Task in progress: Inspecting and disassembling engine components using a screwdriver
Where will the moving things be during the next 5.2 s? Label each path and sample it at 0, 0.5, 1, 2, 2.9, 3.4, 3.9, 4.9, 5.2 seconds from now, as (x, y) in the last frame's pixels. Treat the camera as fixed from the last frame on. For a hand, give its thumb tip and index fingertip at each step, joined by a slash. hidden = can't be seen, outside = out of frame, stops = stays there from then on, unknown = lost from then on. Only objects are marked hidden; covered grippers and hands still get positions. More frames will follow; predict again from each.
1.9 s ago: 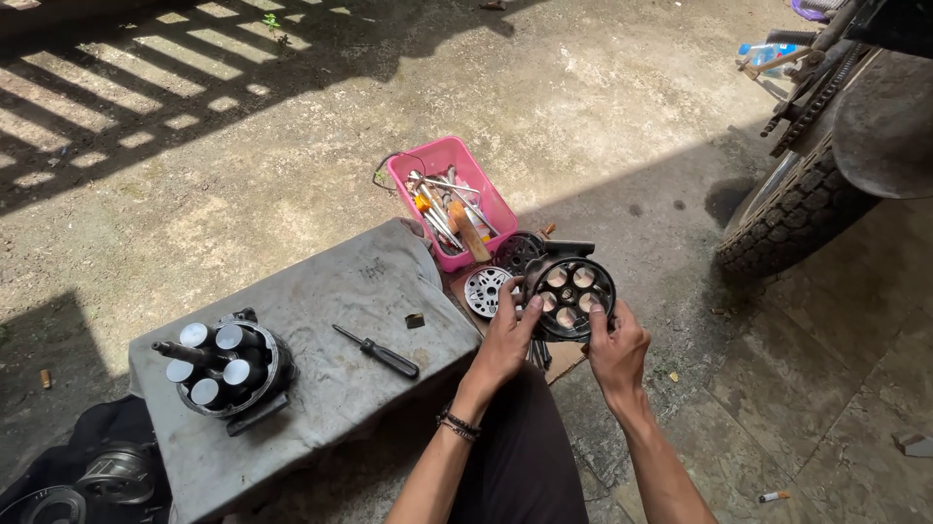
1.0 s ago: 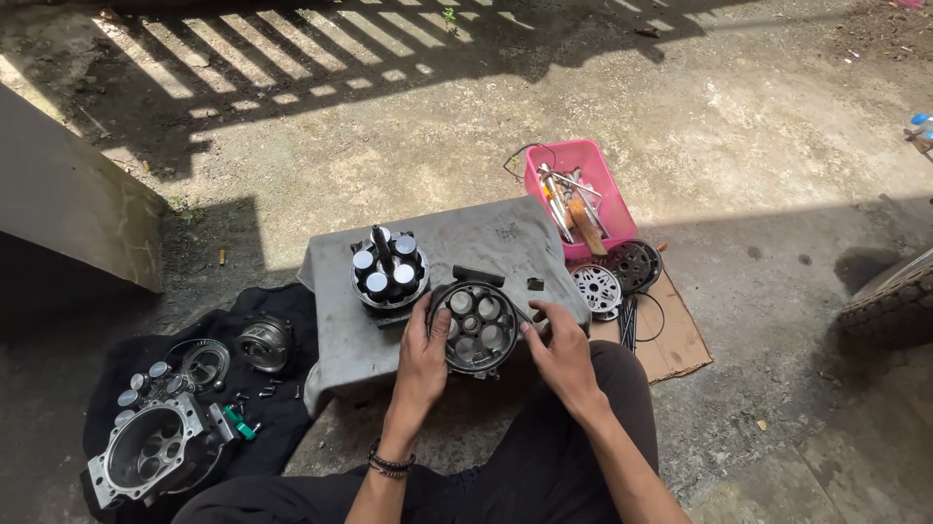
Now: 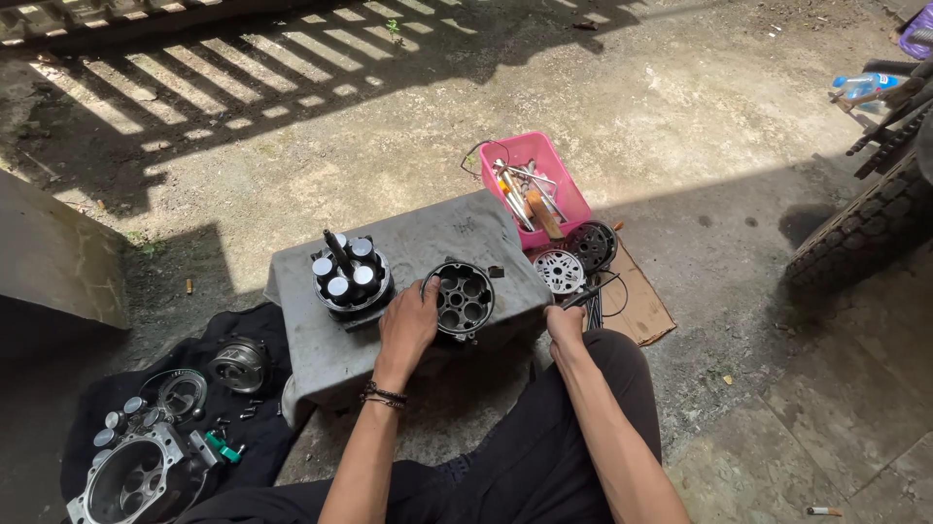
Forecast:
round metal cylinder block with bores: (461, 298) (456, 295) (451, 304) (451, 304) (438, 296) (456, 321) (456, 313) (474, 317) (477, 321)
black-handled screwdriver: (585, 295) (587, 296) (579, 316) hidden (536, 353) (524, 358) (523, 333) (521, 317) (524, 330)
grey cloth: (405, 284) (407, 270) (409, 298) (404, 305) (396, 289) stops
left hand: (433, 276)/(429, 289) (438, 298)/(426, 274) (498, 362)/(519, 359) (511, 378)/(501, 396) (460, 320)/(455, 317) (417, 298)/(433, 307) (429, 288)/(434, 294) (475, 297)/(473, 290) (474, 301)/(472, 292)
right hand: (546, 313)/(570, 306) (554, 315)/(569, 304) (553, 328)/(547, 323) (515, 364)/(518, 384) (524, 363)/(527, 344) (509, 361)/(507, 348) (510, 338)/(515, 323) (507, 321)/(504, 314) (507, 330)/(505, 321)

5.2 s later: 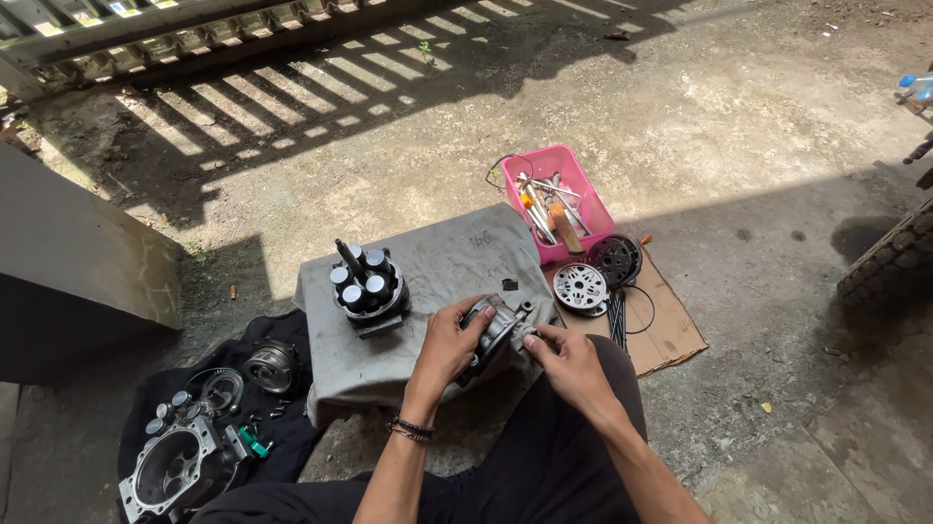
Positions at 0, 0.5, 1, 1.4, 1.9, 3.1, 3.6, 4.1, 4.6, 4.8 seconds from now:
black-handled screwdriver: (544, 341) (548, 351) (544, 349) (552, 354) (589, 376) (576, 364) (549, 356) stops
right hand: (527, 340)/(527, 332) (536, 353)/(544, 339) (531, 353)/(533, 336) (536, 354)/(542, 339) (569, 375)/(576, 355) (557, 366)/(555, 351) (535, 358)/(543, 338) (530, 358)/(531, 340) (534, 356)/(541, 338) (537, 362)/(540, 342)

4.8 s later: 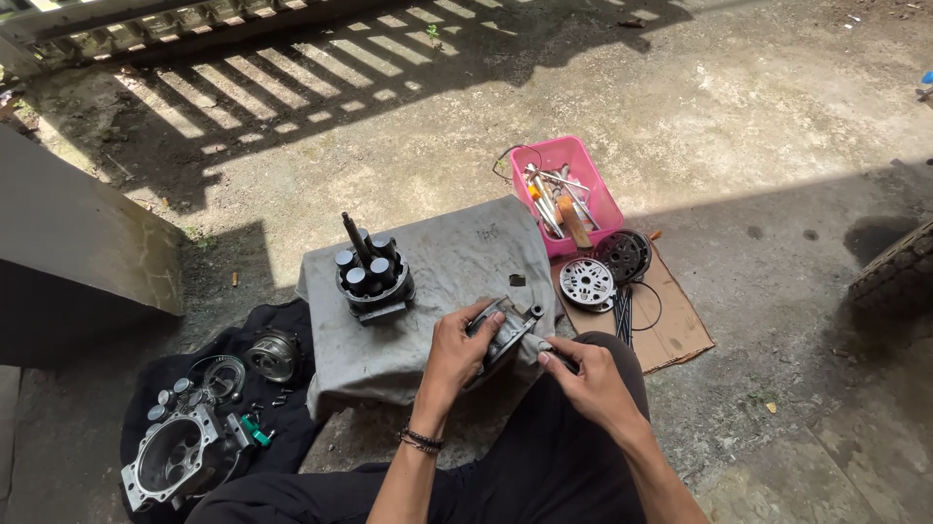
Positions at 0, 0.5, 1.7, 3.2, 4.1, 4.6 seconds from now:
black-handled screwdriver: (560, 358) (560, 354) (566, 355) (559, 361) (567, 363) (554, 384)
right hand: (547, 364)/(550, 342) (545, 353)/(554, 336) (548, 356)/(537, 347) (545, 363)/(549, 343) (548, 365)/(555, 347) (538, 388)/(539, 366)

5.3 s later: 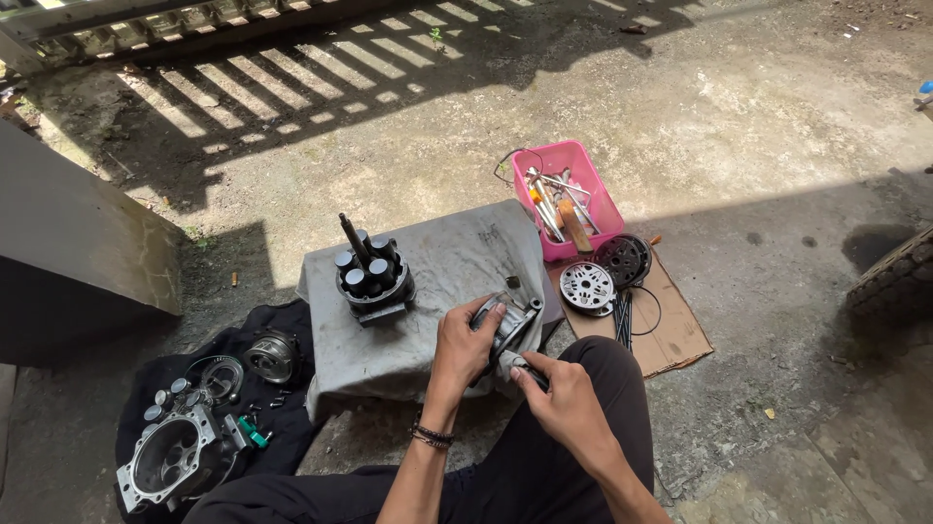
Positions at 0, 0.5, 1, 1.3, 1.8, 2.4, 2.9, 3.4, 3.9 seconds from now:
black-handled screwdriver: (532, 374) (551, 378) (552, 383) (537, 374) (551, 380) (540, 370) stops
left hand: (500, 310)/(493, 301) (506, 311)/(496, 301) (503, 313)/(494, 302) (501, 312)/(492, 300) (502, 311)/(495, 299) (503, 310)/(497, 299) (504, 315)/(495, 303) (502, 315)/(488, 311) (503, 309)/(495, 325)
right hand: (519, 377)/(524, 360) (535, 379)/(533, 364) (535, 386)/(536, 367) (524, 379)/(530, 361) (536, 387)/(536, 370) (522, 367)/(511, 375) (528, 381)/(526, 363) (528, 381)/(529, 365) (525, 376)/(521, 361)

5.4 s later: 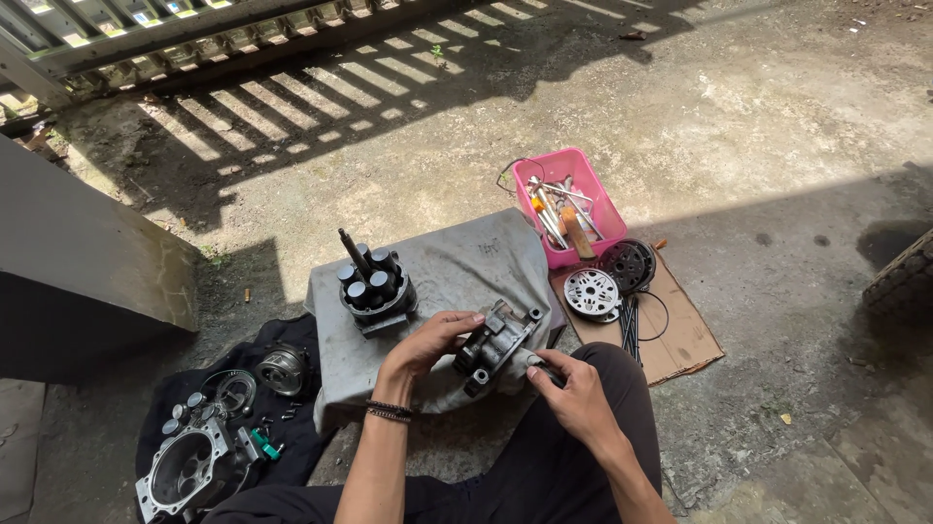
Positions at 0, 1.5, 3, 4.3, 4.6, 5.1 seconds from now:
round metal cylinder block with bores: (496, 344) (492, 332) (491, 335) (483, 316) stops
black-handled screwdriver: (548, 371) (523, 363) (549, 388) (518, 360) (515, 355) (500, 350)
left hand: (482, 322)/(485, 334) (475, 331)/(481, 323) (475, 328)/(474, 332) (456, 293)/(458, 291) (463, 298)/(469, 299) (470, 306)/(477, 306)
right hand: (532, 373)/(534, 354) (512, 367)/(512, 353) (535, 388)/(540, 376) (504, 368)/(504, 355) (505, 358)/(506, 345) (491, 348)/(500, 340)

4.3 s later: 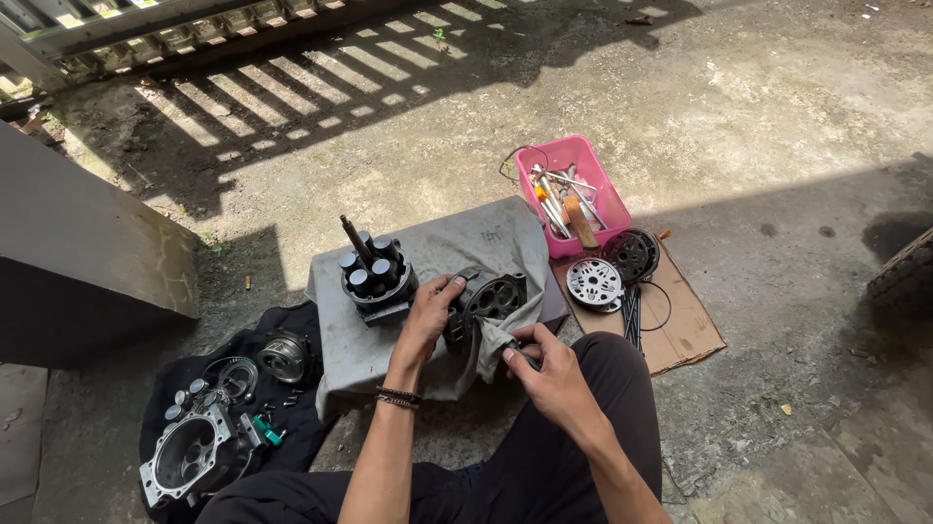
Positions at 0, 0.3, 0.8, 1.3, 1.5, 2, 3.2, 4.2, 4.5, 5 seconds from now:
black-handled screwdriver: (523, 349) (520, 344) (506, 339) (541, 363) (539, 380) (516, 369) (528, 369) (509, 358) (508, 353) (521, 366)
left hand: (461, 281)/(463, 280) (469, 287)/(475, 287) (476, 294)/(482, 294) (475, 288)/(480, 292) (472, 285)/(467, 283) (470, 279)/(466, 278) (486, 281)/(489, 290) (485, 282)/(480, 285) (476, 282)/(484, 286) (485, 287)/(489, 292)
right hand: (509, 356)/(510, 344) (511, 347)/(512, 334) (497, 336)/(505, 329) (527, 361)/(526, 358) (531, 381)/(532, 377) (507, 372)/(512, 363) (522, 374)/(527, 363) (501, 363)/(514, 350) (502, 356)/(511, 355) (513, 370)/(530, 357)

